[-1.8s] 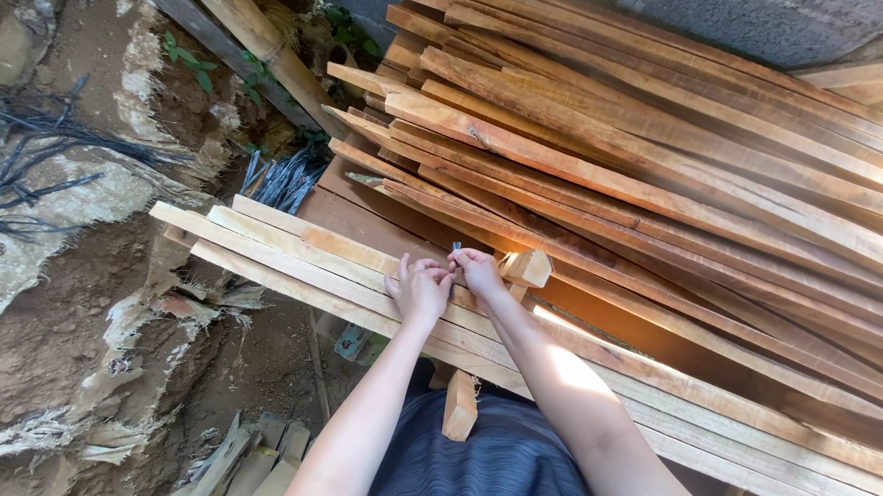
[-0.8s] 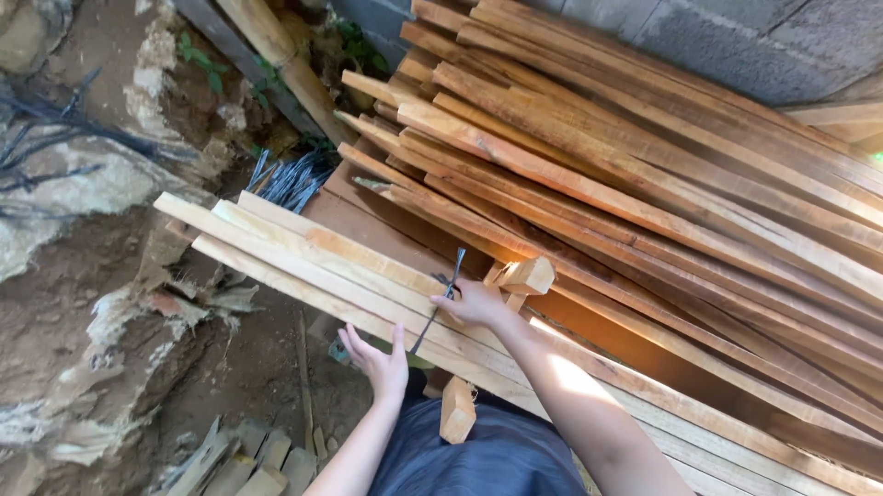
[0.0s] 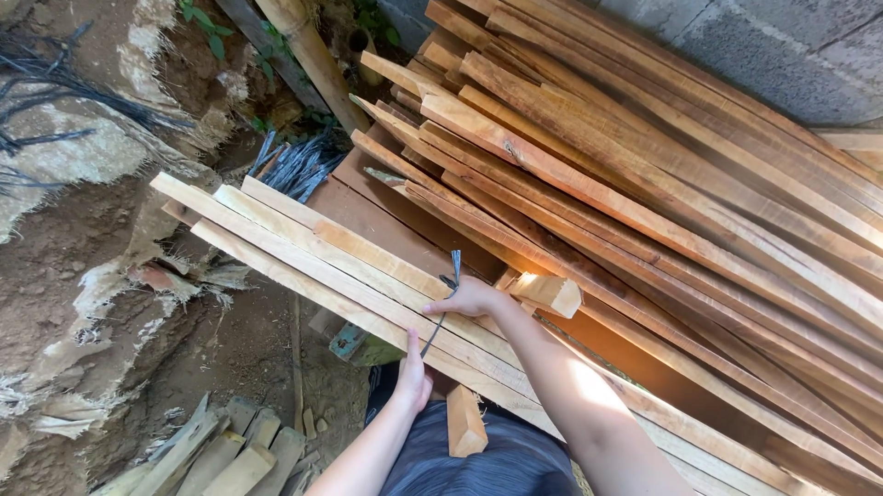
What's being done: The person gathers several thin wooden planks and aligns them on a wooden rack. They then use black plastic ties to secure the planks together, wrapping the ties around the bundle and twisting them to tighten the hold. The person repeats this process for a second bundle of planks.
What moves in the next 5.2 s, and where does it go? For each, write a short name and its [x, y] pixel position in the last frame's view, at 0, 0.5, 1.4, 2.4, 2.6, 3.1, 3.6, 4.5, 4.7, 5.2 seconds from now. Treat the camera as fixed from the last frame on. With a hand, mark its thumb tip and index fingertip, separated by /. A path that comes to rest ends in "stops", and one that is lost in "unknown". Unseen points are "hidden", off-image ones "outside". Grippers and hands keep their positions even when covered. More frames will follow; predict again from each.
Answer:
bundle of pale wooden planks: [552, 391] [553, 389] [553, 389] [546, 385] [548, 391] [558, 391] [563, 390] [566, 378] stops
left hand: [407, 330]/[430, 333] [413, 323]/[366, 304] [461, 295]/[455, 292] [413, 317]/[420, 327] [414, 319]/[420, 336] [422, 309]/[415, 324] [427, 305]/[422, 320] [277, 270]/[278, 258] [281, 265]/[279, 252] [291, 261]/[279, 244]
right hand: [427, 314]/[445, 294] [459, 274]/[459, 288] [466, 254]/[457, 263] [419, 301]/[443, 300] [419, 301]/[440, 293] [421, 301]/[450, 301] [418, 289]/[432, 258] [299, 267]/[316, 272] [299, 269]/[316, 278] [302, 310]/[308, 312]

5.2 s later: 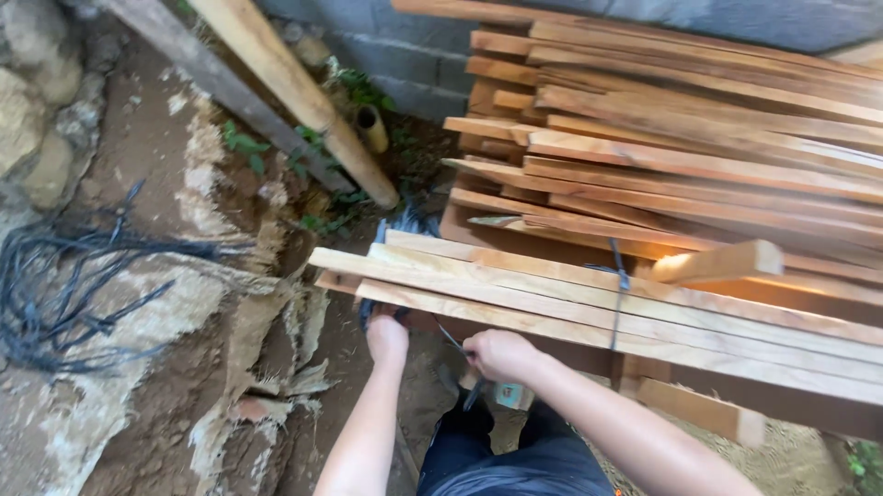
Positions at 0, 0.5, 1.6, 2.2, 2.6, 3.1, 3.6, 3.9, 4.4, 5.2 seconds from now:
bundle of pale wooden planks: [738, 339] [738, 339] [738, 339] [738, 339] [738, 339] [733, 357] [723, 354] [715, 354] [704, 360] [672, 344]
black plastic tie: [466, 355] [617, 300] [784, 347] [796, 367] [814, 375] [873, 384] [875, 406] [879, 410] outside [875, 418]
left hand: [407, 320]/[391, 307] [424, 328]/[420, 329] [615, 345]/[592, 303] [737, 358]/[703, 322] [836, 373]/[801, 318] [845, 361]/[793, 337] [876, 361]/[818, 354] outside/[824, 356] outside/[818, 366] [806, 427]/[839, 360]
right hand: [470, 358]/[474, 358] [657, 319]/[657, 315] [799, 383]/[783, 362] [807, 405]/[792, 398] [820, 412]/[792, 419] [869, 400]/[825, 424] [875, 391]/[822, 394] [878, 396]/[819, 401] outside/[827, 414] [872, 404]/[810, 414]

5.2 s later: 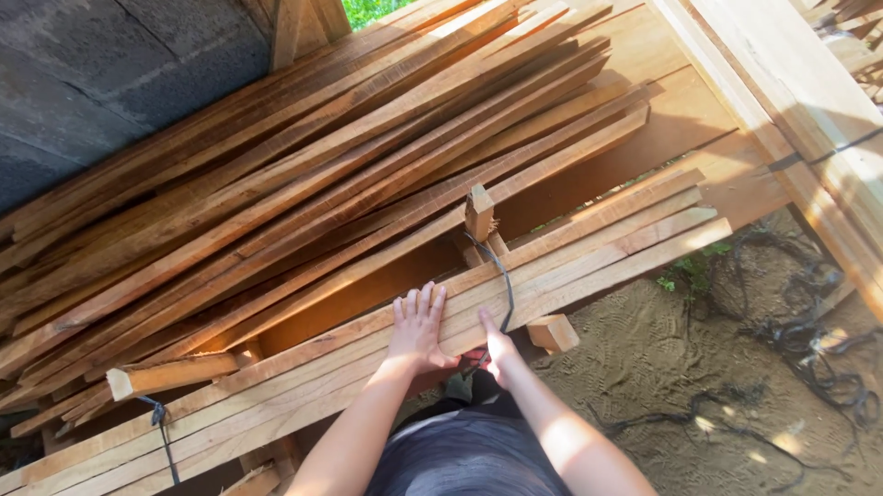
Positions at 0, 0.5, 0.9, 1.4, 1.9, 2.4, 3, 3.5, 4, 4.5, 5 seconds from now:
bundle of pale wooden planks: [342, 372] [331, 385] stops
black plastic tie: [509, 303] [458, 349] [483, 327] [480, 381] hidden hidden hidden [450, 274] [462, 336] [451, 283] [453, 285]
left hand: [454, 364]/[440, 289] [462, 307]/[458, 311] [482, 356]/[476, 364] [428, 313]/[415, 298] [434, 292]/[430, 301] [444, 283]/[441, 294] [458, 288]/[453, 299] [447, 286]/[440, 262] [438, 280]/[435, 275] [441, 278]/[440, 276] [442, 274]/[443, 271]
right hand: [481, 305]/[483, 330] [453, 386]/[478, 378] [485, 294]/[473, 290] [498, 394]/[506, 400] [479, 373]/[485, 369] [503, 339]/[476, 347] [487, 341]/[475, 346] [488, 375]/[489, 377] [463, 320]/[450, 326] [443, 301]/[443, 286] [444, 302]/[443, 290]

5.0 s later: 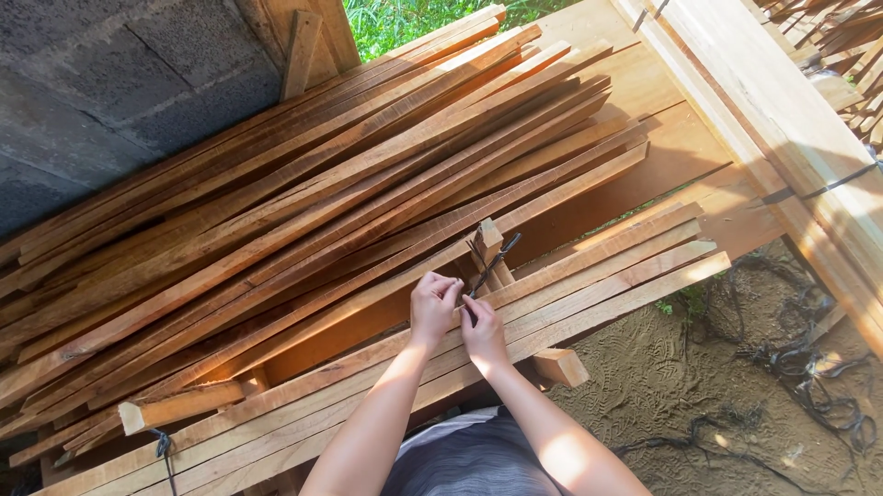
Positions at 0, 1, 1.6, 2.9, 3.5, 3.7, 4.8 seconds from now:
black plastic tie: [470, 296] [463, 294] [463, 293] [469, 281] [456, 282] [464, 291] [462, 293]
left hand: [459, 285]/[461, 282] [452, 292]/[454, 300] [454, 301]/[456, 301] [455, 301]/[456, 296] [457, 292]/[460, 293] [457, 296]/[454, 294] [463, 286]/[461, 300]
right hand: [461, 313]/[460, 301] [459, 299]/[451, 295] [459, 304]/[470, 292] [473, 288]/[468, 285] [462, 297]/[458, 294] [467, 303]/[460, 298] [470, 287]/[465, 299]

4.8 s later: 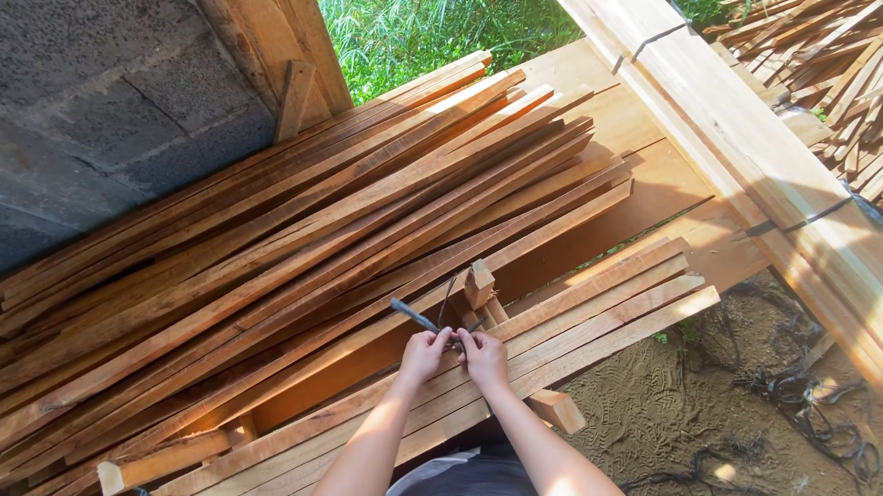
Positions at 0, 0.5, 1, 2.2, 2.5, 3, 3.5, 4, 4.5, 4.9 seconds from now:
black plastic tie: [453, 339] [453, 345] [451, 350] [454, 356] [456, 356] [456, 357] [452, 365] [454, 362] stops
left hand: [454, 331]/[452, 345] [451, 342]/[451, 348] [447, 341]/[452, 348] [438, 323]/[448, 334] [444, 320]/[453, 333] [446, 319]/[453, 336] [457, 349]/[459, 351] [444, 329]/[454, 340] [451, 330]/[459, 341] [442, 324]/[450, 334]
right hand: [461, 333]/[456, 345] [461, 356]/[456, 337] [457, 357]/[455, 364] [461, 371]/[458, 372] [463, 372]/[458, 367] [463, 376]/[460, 368] [461, 374]/[457, 372] [457, 372]/[459, 372] [457, 364]/[457, 367] [454, 374]/[453, 375]

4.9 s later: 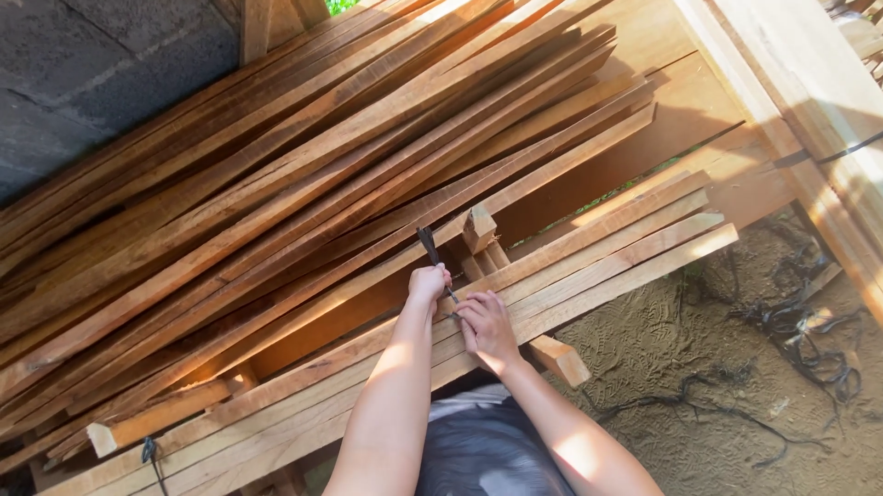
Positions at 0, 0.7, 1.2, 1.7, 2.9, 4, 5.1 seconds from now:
black plastic tie: [453, 299] [454, 305] [452, 305] [450, 302] [453, 285] [455, 289] [460, 282]
left hand: [443, 265]/[452, 276] [447, 336]/[433, 307] [441, 325]/[436, 306] [449, 273]/[458, 287] [438, 264]/[445, 274] [450, 294]/[454, 290] [455, 293]/[457, 290]
right hand: [457, 318]/[455, 319] [458, 321]/[455, 319] [454, 322]/[453, 319] [454, 322]/[453, 317] [464, 286]/[457, 288] [455, 288]/[451, 293] [468, 293]/[457, 288]

